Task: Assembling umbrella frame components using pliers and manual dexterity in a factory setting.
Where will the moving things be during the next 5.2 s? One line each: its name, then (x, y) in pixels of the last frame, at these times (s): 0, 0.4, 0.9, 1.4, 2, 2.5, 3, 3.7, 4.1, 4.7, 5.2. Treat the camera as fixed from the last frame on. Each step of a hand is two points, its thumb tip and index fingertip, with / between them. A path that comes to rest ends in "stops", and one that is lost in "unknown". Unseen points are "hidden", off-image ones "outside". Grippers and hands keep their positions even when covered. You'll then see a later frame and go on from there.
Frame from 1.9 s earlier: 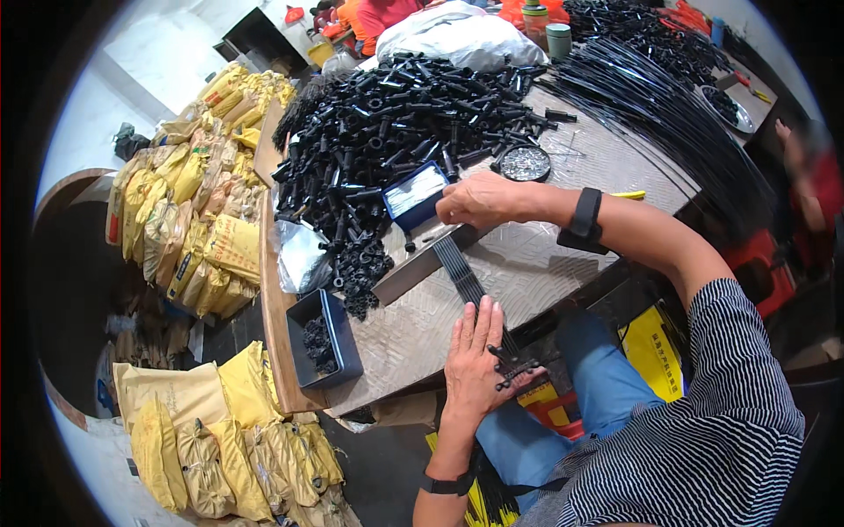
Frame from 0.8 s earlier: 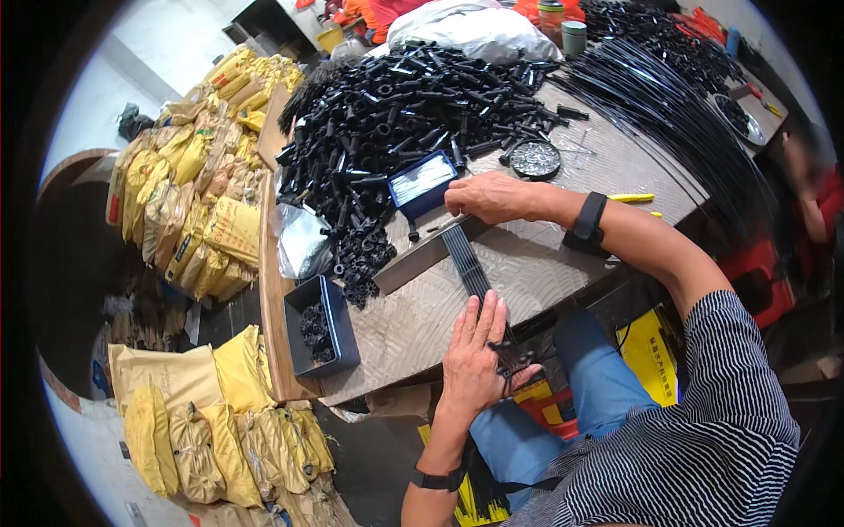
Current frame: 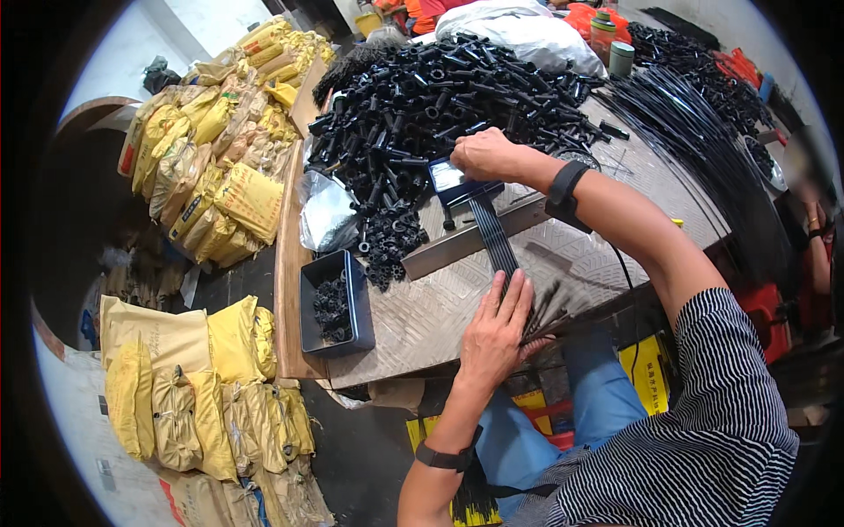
bundle of black umbrella ribs: (509, 274) (514, 275) (554, 324) (564, 331) (565, 352) (561, 347) (562, 357) (556, 368) (686, 468) (521, 386) (563, 432)
thin silver wire: hidden hidden hidden hidden hidden hidden hidden hidden hidden (495, 363) (527, 386)
thin silver wire: hidden hidden hidden hidden hidden hidden hidden hidden hidden (499, 368) (535, 391)
left hand: (548, 340)/(529, 283) (528, 321)/(532, 280) (566, 343)/(543, 256) (549, 321)/(553, 283) (556, 328)/(563, 296) (567, 365)/(569, 322) (562, 379)/(566, 323) (523, 333)/(542, 294) (585, 423)/(575, 424) (549, 450)/(541, 429) (558, 452)/(552, 431)
right hand: (468, 170)/(466, 165) (475, 148)/(470, 146) (644, 339)/(652, 336) (600, 308)/(589, 307) (616, 313)/(598, 321) (609, 343)/(601, 346) (612, 355)/(612, 353) (623, 470)/(622, 454) unknown

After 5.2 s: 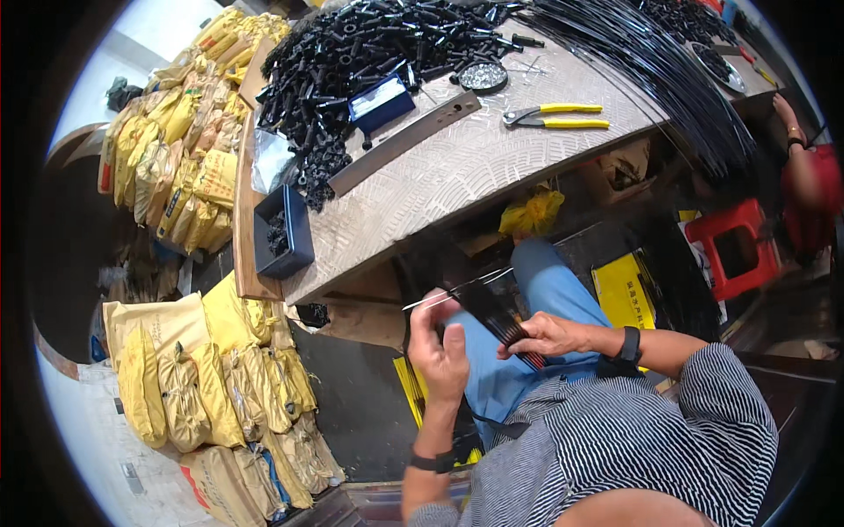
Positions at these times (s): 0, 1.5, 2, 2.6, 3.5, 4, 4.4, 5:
bundle of black umbrella ribs: (508, 329) (514, 349) (514, 351) (514, 354) (538, 384) (541, 377) (540, 376) (536, 369)
small black plastic peg: (367, 141) (415, 111) (430, 94) stops
slim black notched hub: hidden hidden hidden hidden (487, 263) (483, 287) (486, 296) (484, 288)
black plastic runner sleeve: (527, 41) (527, 41) (520, 35) (502, 46) (502, 226) (498, 242) (500, 249) (505, 245)
thin silver wire: (462, 282) (460, 267) (461, 270) (461, 274) (485, 280) (510, 291) (508, 290) (507, 283)
thin silver wire: (471, 287) (466, 272) (467, 275) (469, 279) (502, 281) (519, 293) (516, 293) (516, 287)
left hand: (473, 331)/(468, 311) (483, 278)/(492, 272) unknown
right hand: (512, 354)/(501, 352) (418, 108)/(416, 101) (535, 37)/(532, 33) (513, 59)/(509, 55) (476, 247)/(464, 244) (468, 273)/(464, 267) (472, 287)/(467, 276) (473, 278)/(466, 272)

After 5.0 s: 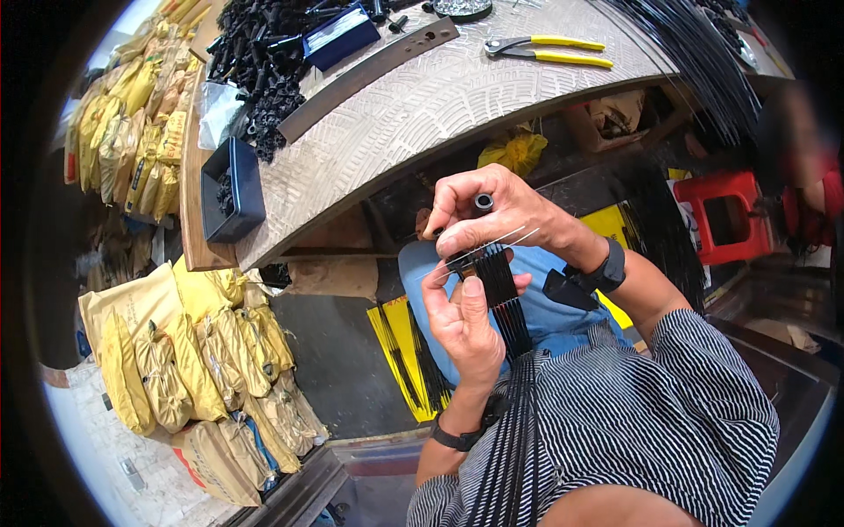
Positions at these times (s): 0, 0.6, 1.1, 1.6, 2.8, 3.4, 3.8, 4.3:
bundle of black umbrella ribs: (518, 350) (510, 361) (516, 363) (530, 360) (531, 366) (532, 372) (537, 374) (530, 377)
slim black notched hub: (456, 256) (422, 263) (417, 268) (418, 272) (407, 280) (411, 286) (411, 286) (399, 303)
black plastic runner sleeve: (483, 204) (512, 239) (497, 255) (498, 275) (487, 293) (490, 308) (487, 298) (478, 308)
thin silver wire: (485, 246) (444, 253) (447, 251) (454, 253) (449, 261) (455, 270) (449, 266) (433, 279)
thin silver wire: (496, 252) (449, 258) (456, 258) (461, 259) (454, 267) (461, 275) (453, 271) (439, 283)
left hand: (470, 281)/(454, 258) (447, 288)/(428, 271) (443, 292)/(425, 275) (423, 294)/(412, 286) (412, 302)/(412, 291) (413, 307)/(408, 289) (409, 306)/(415, 292) (411, 321)/(404, 310)
right hand: (443, 243)/(435, 234) (477, 226)/(473, 230) (462, 279)/(454, 258) (456, 300)/(452, 292) (447, 310)/(441, 293) (450, 316)/(443, 294) (445, 316)/(437, 291) (442, 331)/(433, 306)

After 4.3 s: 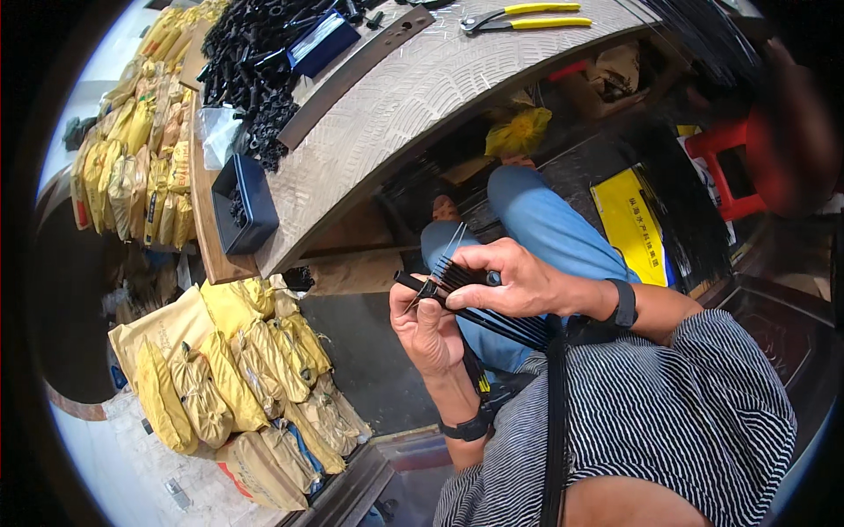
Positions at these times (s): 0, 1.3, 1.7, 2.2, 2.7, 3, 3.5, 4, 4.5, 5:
bundle of black umbrella ribs: (554, 345) (548, 339) (552, 338) (545, 339) (540, 334) (540, 333) (543, 344) (542, 345) (530, 355) (530, 357)
slim black notched hub: (414, 283) (404, 291) (413, 295) (402, 303) (397, 304) (400, 300) (407, 311) (422, 291) (434, 272) (427, 268)
thin silver wire: (444, 256) (434, 263) (438, 265) (429, 272) (424, 273) (428, 275) (429, 280) (451, 265) (460, 253) (456, 251)
thin silver wire: (451, 258) (440, 267) (447, 269) (438, 275) (435, 277) (438, 278) (437, 282) (460, 266) (466, 255) (462, 252)
left hand: (427, 300)/(420, 290) (408, 309)/(410, 289) (420, 319)/(427, 298) (409, 325)/(412, 300) (401, 323)/(408, 299) (407, 319)/(413, 295) (408, 331)/(421, 307) (437, 319)/(419, 279) (440, 293)/(436, 263) (432, 294)/(440, 262)
right hand: (458, 306)/(448, 283) (449, 307)/(444, 293) (456, 309)/(445, 299) (449, 317)/(438, 305) (445, 310)/(440, 300) (447, 314)/(440, 302) (447, 322)/(438, 310) (464, 312)/(457, 301) (466, 302)/(449, 266) (465, 307)/(452, 264)

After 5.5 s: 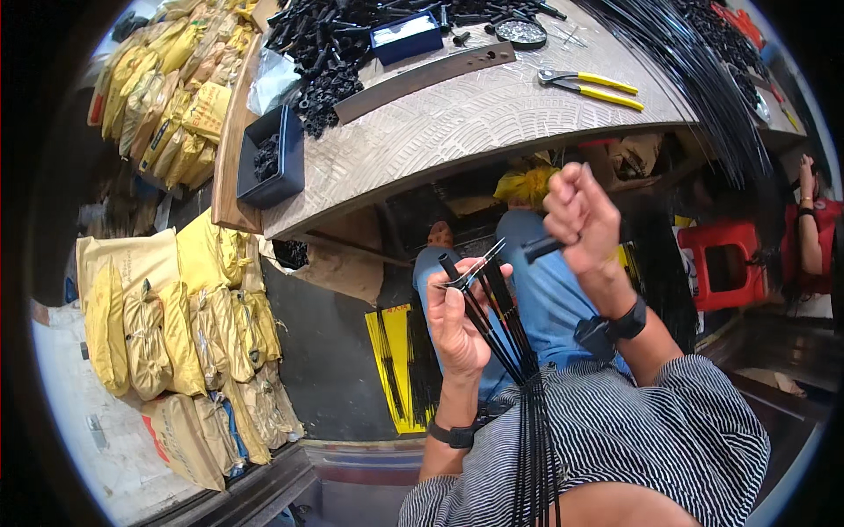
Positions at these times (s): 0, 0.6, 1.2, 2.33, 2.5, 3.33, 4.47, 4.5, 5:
slim black notched hub: (451, 270) (448, 268) (467, 268) (462, 272) (461, 273) (458, 276) (444, 292) (441, 293) (429, 304)
black plastic runner sleeve: (546, 246) (536, 258) (456, 221) (448, 234) (447, 235) (443, 240) (417, 267) (414, 268) (402, 277)
thin silver wire: (480, 261) (474, 258) (489, 268) (483, 264) (482, 264) (475, 264) (466, 267) (464, 269) (450, 287)
thin silver wire: (484, 263) (479, 262) (494, 272) (488, 268) (487, 268) (480, 267) (471, 271) (468, 273) (455, 292)
left hand: (449, 291)/(460, 273) (445, 287)/(458, 267) (469, 292)/(464, 267) (464, 292)/(459, 270) (462, 292)/(456, 270) (458, 291)/(451, 269) (438, 307)/(443, 276) (436, 307)/(440, 277) (423, 318)/(433, 284)
right hand: (587, 170)/(569, 180) (532, 230)/(529, 238) (436, 201)/(405, 188) (437, 252)/(436, 231) (435, 254)/(436, 231) (429, 264)/(434, 228) (457, 302)/(477, 240) (455, 302)/(475, 243) (464, 314)/(457, 308)

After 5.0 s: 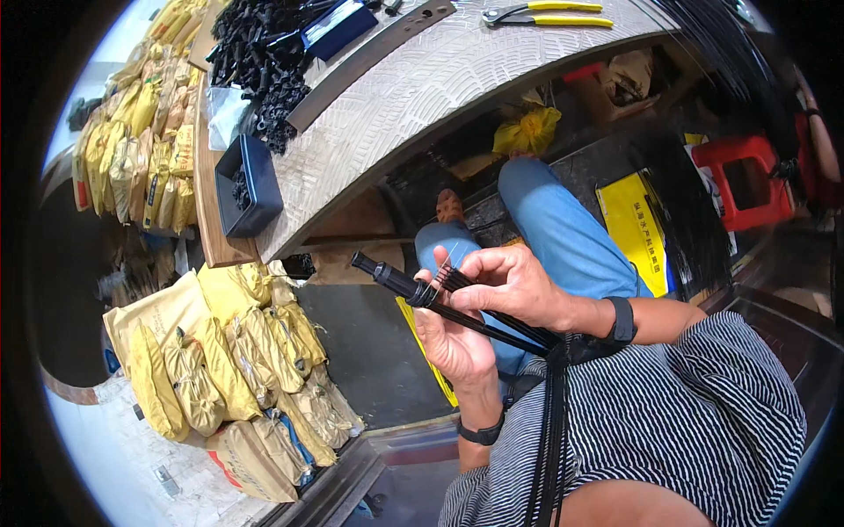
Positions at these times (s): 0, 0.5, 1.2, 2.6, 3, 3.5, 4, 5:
bundle of black umbrella ribs: (554, 353) (558, 354) (564, 348) (404, 324) (415, 321) (419, 325) (427, 337) (380, 346)
slim black notched hub: (422, 295) (421, 297) (427, 305) (391, 311) (389, 311) (394, 315) (402, 327) (346, 342)
black plastic runner sleeve: (388, 275) (384, 277) (387, 287) (354, 312) (353, 312) (358, 320) (365, 332) (311, 349)
thin silver wire: (439, 273) (432, 281) (434, 273) (399, 302) (392, 297) (398, 302) (403, 317) (342, 325)
thin silver wire: (446, 277) (440, 284) (444, 276) (405, 304) (401, 294) (406, 298) (412, 311) (353, 317)
left hand: (418, 311)/(422, 274) (417, 311)/(424, 272) (419, 318)/(424, 269) (384, 322)/(372, 310) (383, 329)/(374, 302) (385, 334)/(385, 315) (388, 348)/(375, 321) (330, 371)/(335, 327)
right hand: (458, 299)/(451, 292) (456, 306)/(455, 297) (458, 305)/(448, 312) (414, 313)/(415, 299) (410, 316)/(409, 302) (410, 325)/(391, 298) (415, 340)/(394, 320) (370, 338)/(353, 321)

